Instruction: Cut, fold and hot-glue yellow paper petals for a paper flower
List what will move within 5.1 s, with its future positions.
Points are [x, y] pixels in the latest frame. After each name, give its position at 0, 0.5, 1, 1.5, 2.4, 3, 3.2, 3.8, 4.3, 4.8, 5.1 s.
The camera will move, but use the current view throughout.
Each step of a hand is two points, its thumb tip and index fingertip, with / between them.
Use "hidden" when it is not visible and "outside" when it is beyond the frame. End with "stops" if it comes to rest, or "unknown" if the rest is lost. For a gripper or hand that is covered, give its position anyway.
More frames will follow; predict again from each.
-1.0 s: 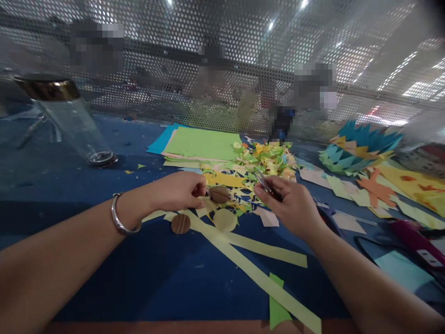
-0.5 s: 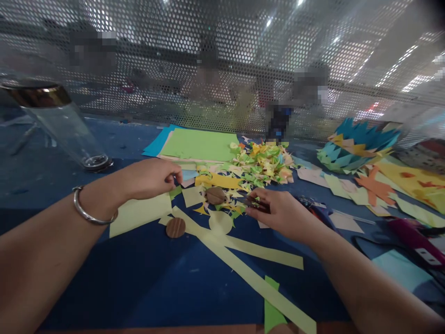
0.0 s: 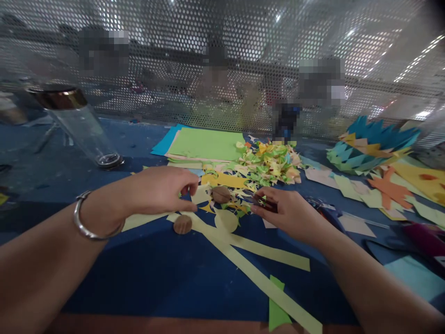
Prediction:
small metal scissors: [259, 199] [258, 193] [269, 192] [267, 194] [245, 199] [243, 200] [242, 198] [244, 193] [241, 203] stops
brown cardboard disc: [183, 225] [216, 210] [250, 192] [246, 195] [230, 200] [227, 201] [228, 200] [228, 198] [228, 204] stops
small pale yellow paper piece: [201, 195] [201, 195] [201, 195] [198, 179] [222, 194] [222, 192] [223, 191] [227, 190] [221, 197] stops
left hand: [192, 208]/[188, 199] [213, 211]/[208, 208] [202, 184]/[199, 181] [200, 180]/[191, 178] [233, 203]/[244, 200] [223, 192]/[228, 177] [227, 194]/[223, 171] [228, 198]/[215, 162] [231, 202]/[238, 198] [227, 195]/[233, 201] [227, 193]/[234, 199]
right hand: [253, 207]/[257, 206] [249, 200]/[253, 203] [255, 193]/[258, 197] [252, 197]/[257, 201] [235, 206]/[240, 203] [233, 209]/[235, 194] [232, 207]/[234, 193] [234, 203]/[238, 197] [232, 214]/[234, 196] [232, 214]/[233, 194] [233, 213]/[232, 193]

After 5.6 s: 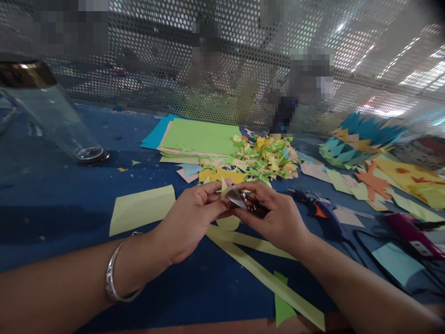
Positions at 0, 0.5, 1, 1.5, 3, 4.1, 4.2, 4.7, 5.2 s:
small metal scissors: [243, 199] [248, 198] [262, 190] [262, 193] [248, 200] [258, 194] [258, 196] [246, 194] [248, 195]
brown cardboard disc: [231, 199] [232, 198] [235, 199] [235, 200] [231, 198] [235, 201] [235, 203] [225, 189] [233, 197]
small pale yellow paper piece: [225, 191] [226, 190] [228, 189] [230, 190] [225, 189] [232, 192] [232, 194] [222, 181] [228, 187]
left hand: [241, 198]/[247, 190] [243, 197]/[247, 183] [239, 196]/[238, 173] [239, 197]/[240, 180] [241, 197]/[243, 182] [243, 200]/[238, 190] [244, 203]/[240, 197] [231, 186]/[222, 191] [237, 196]/[235, 194]
right hand: [238, 211]/[236, 190] [237, 208]/[238, 188] [245, 194]/[246, 180] [246, 198]/[247, 191] [237, 209]/[240, 191] [241, 203]/[245, 200] [241, 202]/[246, 201] [251, 193]/[250, 203] [246, 201]/[254, 214]

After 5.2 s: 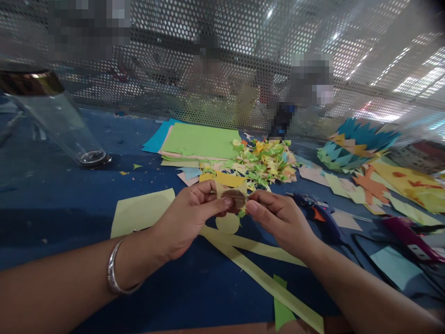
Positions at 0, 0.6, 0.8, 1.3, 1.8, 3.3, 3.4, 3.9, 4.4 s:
small metal scissors: [248, 199] [250, 199] [250, 199] [248, 199] [247, 200] [262, 201] [262, 203] [243, 196] [246, 198]
brown cardboard disc: [233, 200] [234, 201] [234, 202] [232, 202] [230, 206] [234, 208] [234, 207] [224, 194] [230, 201]
small pale yellow paper piece: [228, 191] [227, 191] [228, 191] [226, 192] [225, 195] [232, 197] [233, 197] [221, 185] [224, 192]
left hand: [237, 200]/[235, 197] [237, 200]/[235, 199] [238, 200]/[236, 201] [237, 201]/[234, 203] [234, 206]/[235, 209] [243, 211]/[235, 200] [244, 209]/[238, 207] [231, 193]/[228, 195] [237, 203]/[234, 203]
right hand: [246, 204]/[254, 217] [249, 205]/[255, 223] [249, 206]/[255, 223] [248, 206]/[257, 224] [246, 208]/[256, 225] [244, 208]/[250, 212] [244, 207]/[250, 211] [248, 204]/[245, 219] [248, 207]/[249, 225]

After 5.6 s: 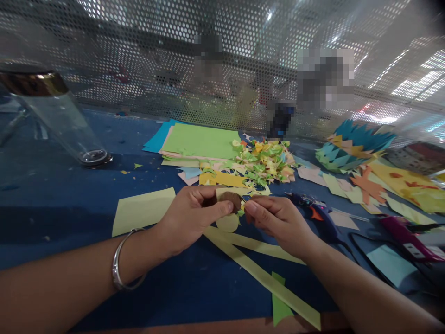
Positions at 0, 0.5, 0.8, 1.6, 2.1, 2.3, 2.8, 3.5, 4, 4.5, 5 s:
small metal scissors: [247, 199] [246, 199] [247, 200] [247, 198] [257, 204] [260, 200] [243, 197] [248, 199] [247, 200] stops
brown cardboard disc: [230, 202] [230, 203] [232, 205] [227, 200] [231, 209] [233, 205] [224, 193] [236, 204] [233, 205] [229, 205] [229, 205]
small pale yellow paper piece: [225, 193] [227, 194] [229, 195] [226, 192] [231, 205] [233, 199] [223, 185] [234, 196] [228, 198] stops
left hand: [238, 206]/[238, 210] [237, 206]/[232, 217] [239, 207]/[237, 216] [234, 202]/[229, 214] [240, 214]/[233, 229] [243, 208]/[240, 216] [232, 190]/[233, 197] [241, 204]/[243, 214] [241, 204]/[243, 209] [237, 207]/[241, 212] [237, 209]/[242, 215]
right hand: [246, 206]/[254, 227] [247, 206]/[255, 226] [247, 207]/[255, 227] [249, 202]/[254, 218] [241, 210]/[247, 213] [243, 207]/[249, 209] [248, 200]/[246, 218] [250, 202]/[252, 223] [249, 205]/[256, 226] stops

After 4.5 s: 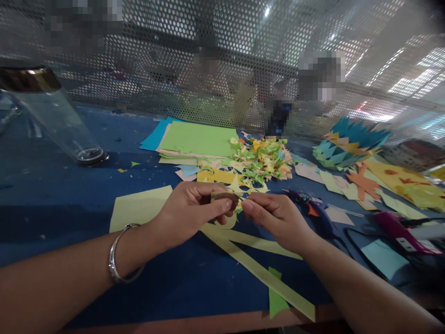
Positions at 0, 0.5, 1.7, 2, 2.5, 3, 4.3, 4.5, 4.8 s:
small metal scissors: [241, 199] [241, 199] [237, 200] [243, 195] [252, 199] [239, 194] [242, 198] stops
small pale yellow paper piece: [222, 195] [222, 195] [222, 200] [223, 201] [228, 199] [224, 191] [229, 194] stops
left hand: [234, 203]/[237, 208] [234, 206]/[239, 211] [232, 210]/[236, 217] [232, 212]/[231, 223] [237, 212]/[229, 219] [235, 197]/[230, 208] [237, 204]/[234, 213] stops
right hand: [243, 204]/[253, 224] [241, 205]/[253, 224] [240, 206]/[253, 224] [239, 203]/[247, 213] [238, 207]/[243, 210] [243, 199]/[245, 212] [243, 205]/[252, 223] stops

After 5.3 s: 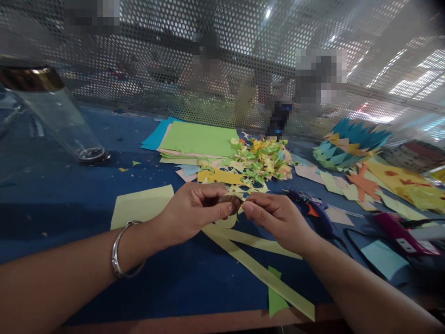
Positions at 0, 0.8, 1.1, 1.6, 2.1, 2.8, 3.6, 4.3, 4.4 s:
small metal scissors: [242, 200] [243, 203] [242, 205] [241, 208] [240, 210] [239, 210] [244, 199] [253, 199] [253, 199]
brown cardboard disc: [229, 204] [230, 205] [229, 208] [229, 213] [227, 215] [226, 215] [222, 212] [204, 201] [200, 201]
small pale yellow paper piece: [231, 198] [233, 200] [232, 202] [231, 207] [230, 211] [231, 220] [208, 215] [191, 211] [190, 210]
left hand: [237, 206]/[233, 216] [236, 210]/[227, 221] [236, 213]/[228, 224] [236, 219]/[222, 227] [232, 223]/[231, 230] [231, 223]/[234, 227] [227, 224]/[227, 226] [215, 203]/[200, 207] [210, 200]/[196, 201]
right hand: [243, 205]/[254, 224] [245, 210]/[262, 225] [244, 211]/[261, 225] [242, 215]/[256, 227] [241, 216]/[257, 228] [240, 216]/[252, 228] [245, 207]/[265, 217] [245, 205]/[264, 209] [245, 205]/[263, 209]

